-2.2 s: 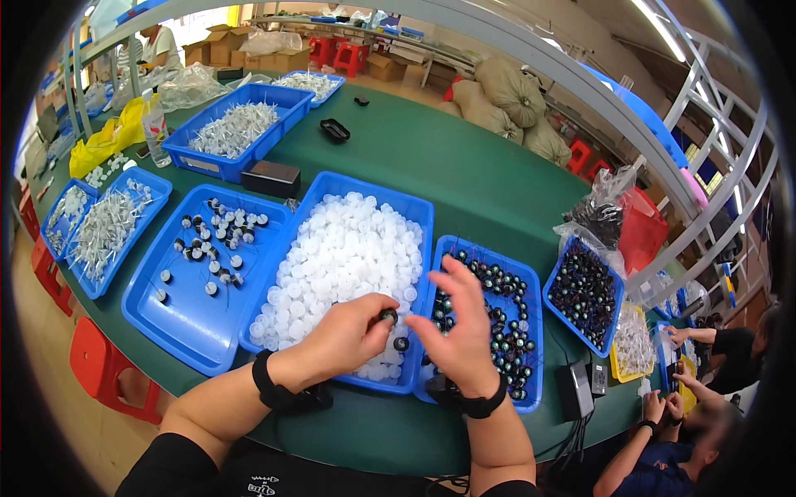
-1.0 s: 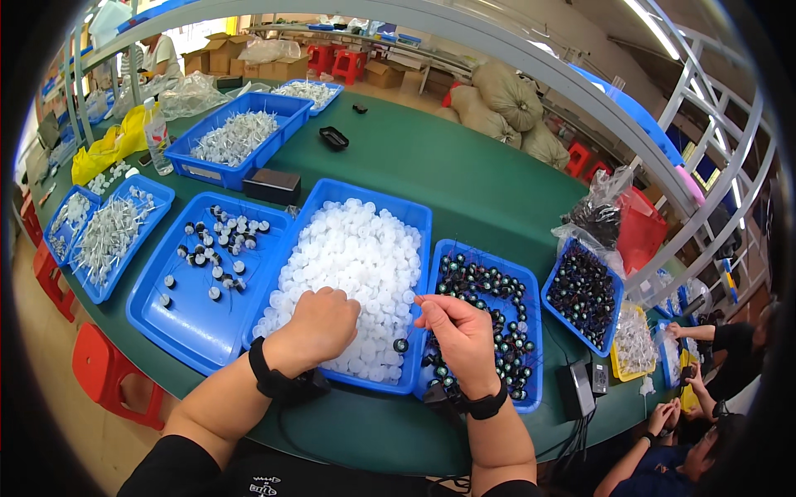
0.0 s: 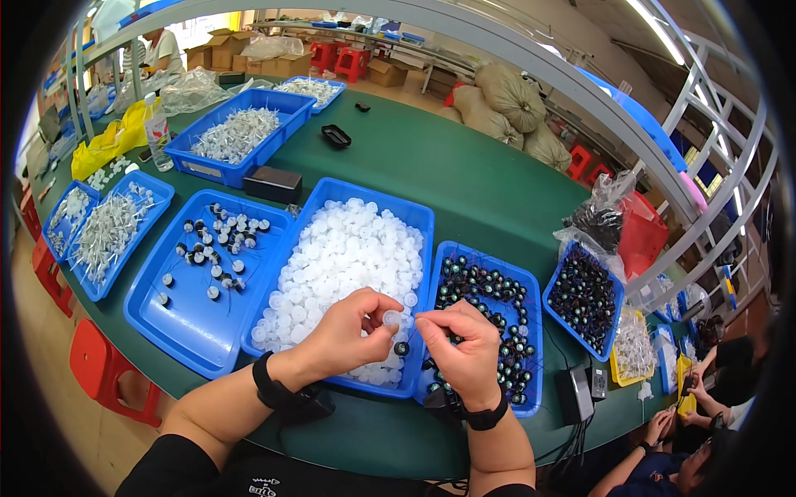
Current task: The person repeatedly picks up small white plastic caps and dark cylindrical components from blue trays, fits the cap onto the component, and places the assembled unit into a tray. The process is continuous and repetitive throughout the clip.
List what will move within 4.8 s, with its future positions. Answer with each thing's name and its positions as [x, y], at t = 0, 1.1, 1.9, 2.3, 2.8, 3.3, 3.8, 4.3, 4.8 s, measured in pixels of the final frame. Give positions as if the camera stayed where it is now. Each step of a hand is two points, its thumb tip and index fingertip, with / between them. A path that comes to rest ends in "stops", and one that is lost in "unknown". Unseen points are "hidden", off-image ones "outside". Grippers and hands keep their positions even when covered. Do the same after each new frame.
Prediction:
left hand: [393, 329]/[400, 311] [390, 316]/[403, 311] [394, 323]/[406, 311] [393, 317]/[404, 308] [396, 316]/[410, 314] [397, 322]/[409, 316] [396, 321]/[404, 316] [389, 310]/[400, 309] [387, 311]/[399, 309]
right hand: [421, 323]/[421, 315] [424, 321]/[422, 322] [421, 322]/[423, 323] [417, 324]/[421, 319] [424, 321]/[422, 323] [418, 323]/[420, 325] [411, 328]/[417, 322] [405, 329]/[415, 310] [417, 320]/[414, 311]

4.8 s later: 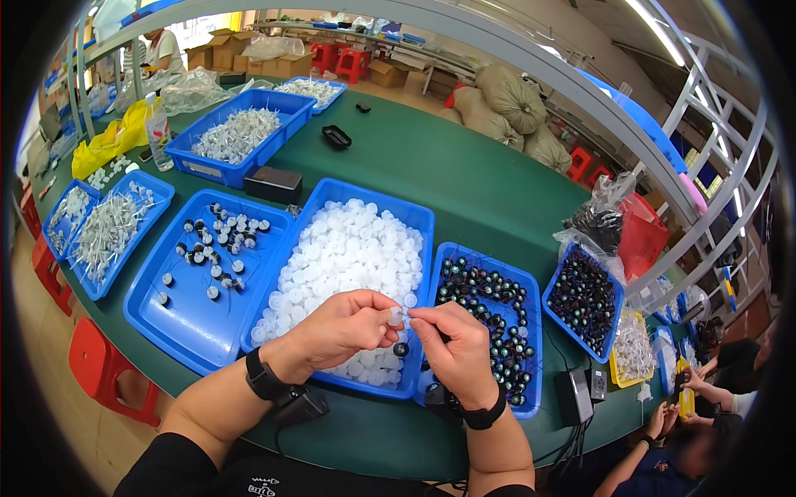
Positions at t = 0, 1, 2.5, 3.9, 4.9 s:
left hand: [386, 311]/[398, 310] [393, 319]/[400, 314] [389, 321]/[400, 321] [395, 326]/[408, 324] [394, 336]/[400, 321]
right hand: [416, 320]/[413, 312] [416, 325]/[419, 325] [414, 329]/[419, 329] [416, 332]/[417, 333] [417, 330]/[420, 327]

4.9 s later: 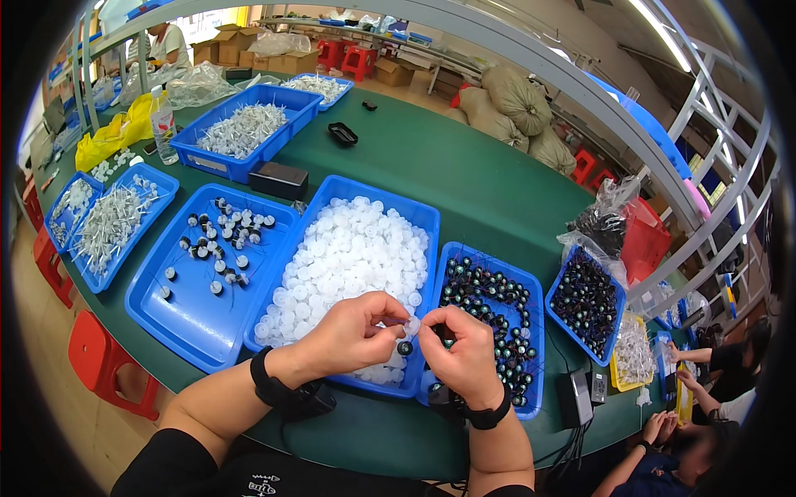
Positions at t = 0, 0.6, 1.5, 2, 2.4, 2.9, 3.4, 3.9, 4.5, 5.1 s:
dark cylindrical component with wires: [443, 332] [433, 330] [415, 329] [421, 332] [420, 329] [419, 337] [420, 335] [417, 342] [342, 295] [277, 248]
white translucent plastic cap: [409, 328] [413, 330] [405, 329] [411, 332] [411, 329] [410, 334] [411, 334] [409, 340] [342, 291] [284, 243]
left hand: [398, 334]/[404, 320] [391, 329]/[395, 322] [395, 338]/[386, 345] [397, 341]/[392, 350] [397, 339]/[395, 349] [400, 346]/[393, 357] [398, 349]/[395, 352] [401, 348]/[394, 354] [395, 338]/[402, 327] [291, 254]/[286, 234]
right hand: [421, 329]/[424, 326] [409, 337]/[414, 316] [410, 345]/[410, 316] [408, 347]/[407, 318] [415, 342]/[416, 317] [415, 347]/[416, 326] [415, 346]/[416, 324] [411, 352]/[412, 330] [422, 318]/[417, 294] [472, 309]/[469, 302]

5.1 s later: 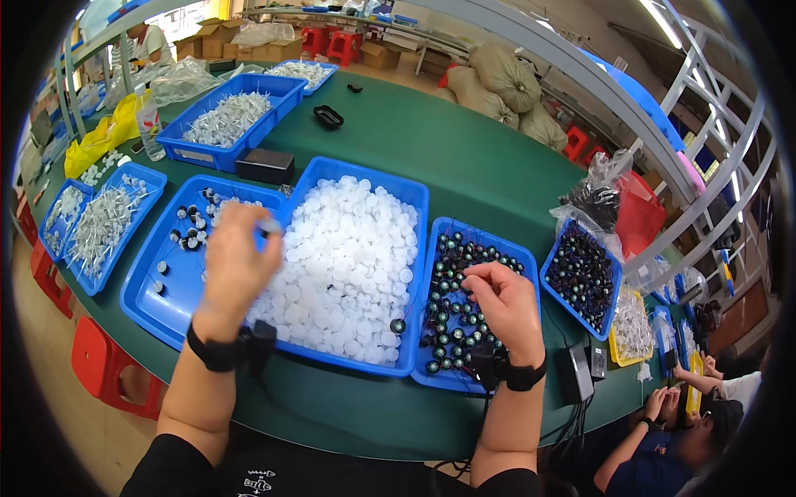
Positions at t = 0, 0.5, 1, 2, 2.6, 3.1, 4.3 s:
dark cylindrical component with wires: [398, 326] [396, 329] [391, 303] hidden hidden hidden hidden
left hand: [279, 236]/[273, 217] [358, 332]/[362, 323] [379, 309]/[381, 305] [385, 310]/[393, 283] [381, 295]/[403, 276] [391, 312]/[409, 288] [384, 315]/[401, 292]
right hand: [464, 284]/[461, 277] [401, 324]/[406, 319] [408, 303]/[411, 297] [418, 294]/[415, 283] [426, 294]/[427, 290] [421, 299]/[420, 298] [411, 303]/[413, 306]

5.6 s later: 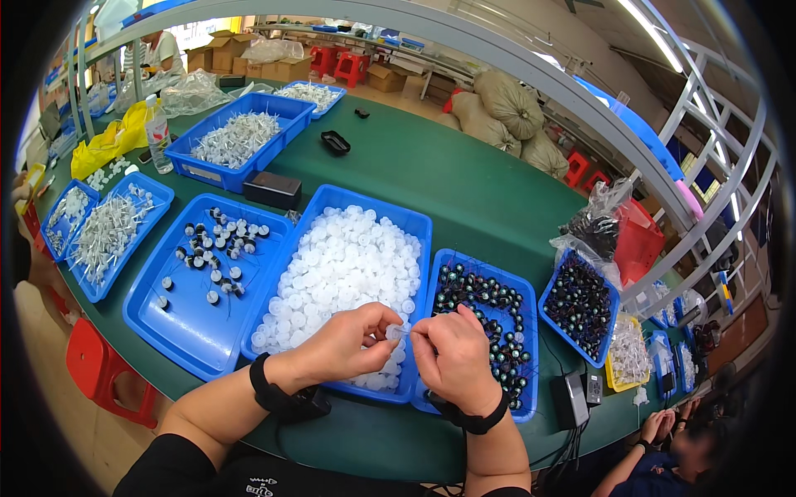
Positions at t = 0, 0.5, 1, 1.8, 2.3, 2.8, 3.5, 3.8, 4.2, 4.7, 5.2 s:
dark cylindrical component with wires: hidden hidden hidden [432, 346] [431, 346] [429, 349] [426, 344] [427, 344] [420, 341] [414, 347] [410, 335]
white translucent plastic cap: [394, 333] [396, 334] [396, 339] [395, 340] [397, 342] [397, 345] [399, 338] [400, 339] [400, 341] [403, 347] [400, 335]
left hand: [395, 345]/[397, 326] [396, 346]/[399, 328] [395, 350]/[400, 332] [391, 354]/[398, 331] [392, 355]/[400, 333] [392, 358]/[403, 336] [387, 346]/[398, 327] [386, 342]/[389, 334] [386, 342]/[387, 338] [388, 348]/[386, 351] [385, 343]/[384, 353]
right hand: [412, 336]/[418, 330] [413, 335]/[417, 335] [408, 338]/[411, 336] [411, 342]/[414, 336] [412, 340]/[415, 337] [411, 343]/[415, 342] [411, 343]/[413, 340] [411, 342]/[415, 340] [402, 346]/[405, 327] [399, 352]/[403, 331] [404, 348]/[407, 324]

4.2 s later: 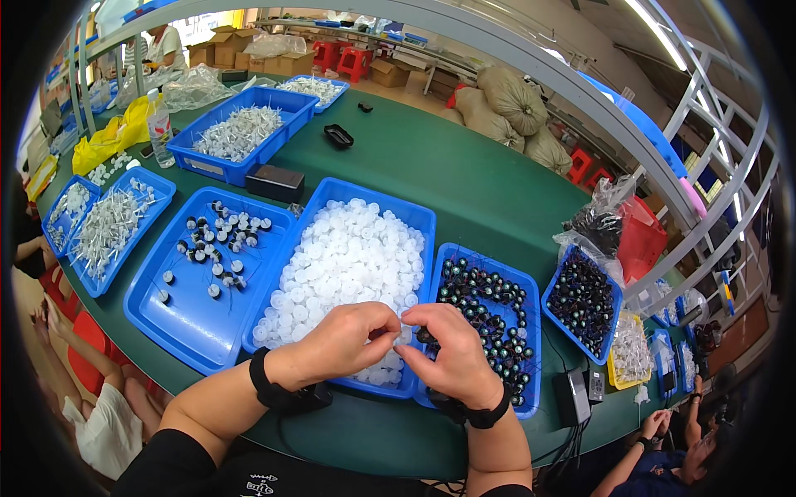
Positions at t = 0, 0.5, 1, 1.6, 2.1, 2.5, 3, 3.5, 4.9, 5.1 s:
dark cylindrical component with wires: [424, 335] [418, 341] [414, 329] [412, 332] [413, 337] [412, 335] [414, 338] hidden [418, 323] [403, 313]
white translucent plastic cap: [404, 335] [406, 341] [404, 329] [403, 332] [404, 336] [403, 335] [405, 337] hidden [413, 328] [397, 318]
left hand: [389, 336]/[391, 332] [392, 342]/[390, 346] [389, 338]/[387, 347] [390, 340]/[390, 352] [393, 344]/[390, 354] [390, 341]/[388, 352] [391, 343]/[388, 353] [395, 336]/[401, 319] [400, 343]/[397, 345] [397, 331]/[397, 334]
right hand: [405, 341]/[410, 321] [403, 347]/[407, 325] [408, 343]/[411, 318] [408, 346]/[407, 320] [410, 346]/[411, 325] [407, 346]/[410, 320] [410, 349]/[411, 324] [421, 325]/[414, 294] [412, 330]/[411, 310] [409, 333]/[407, 310]

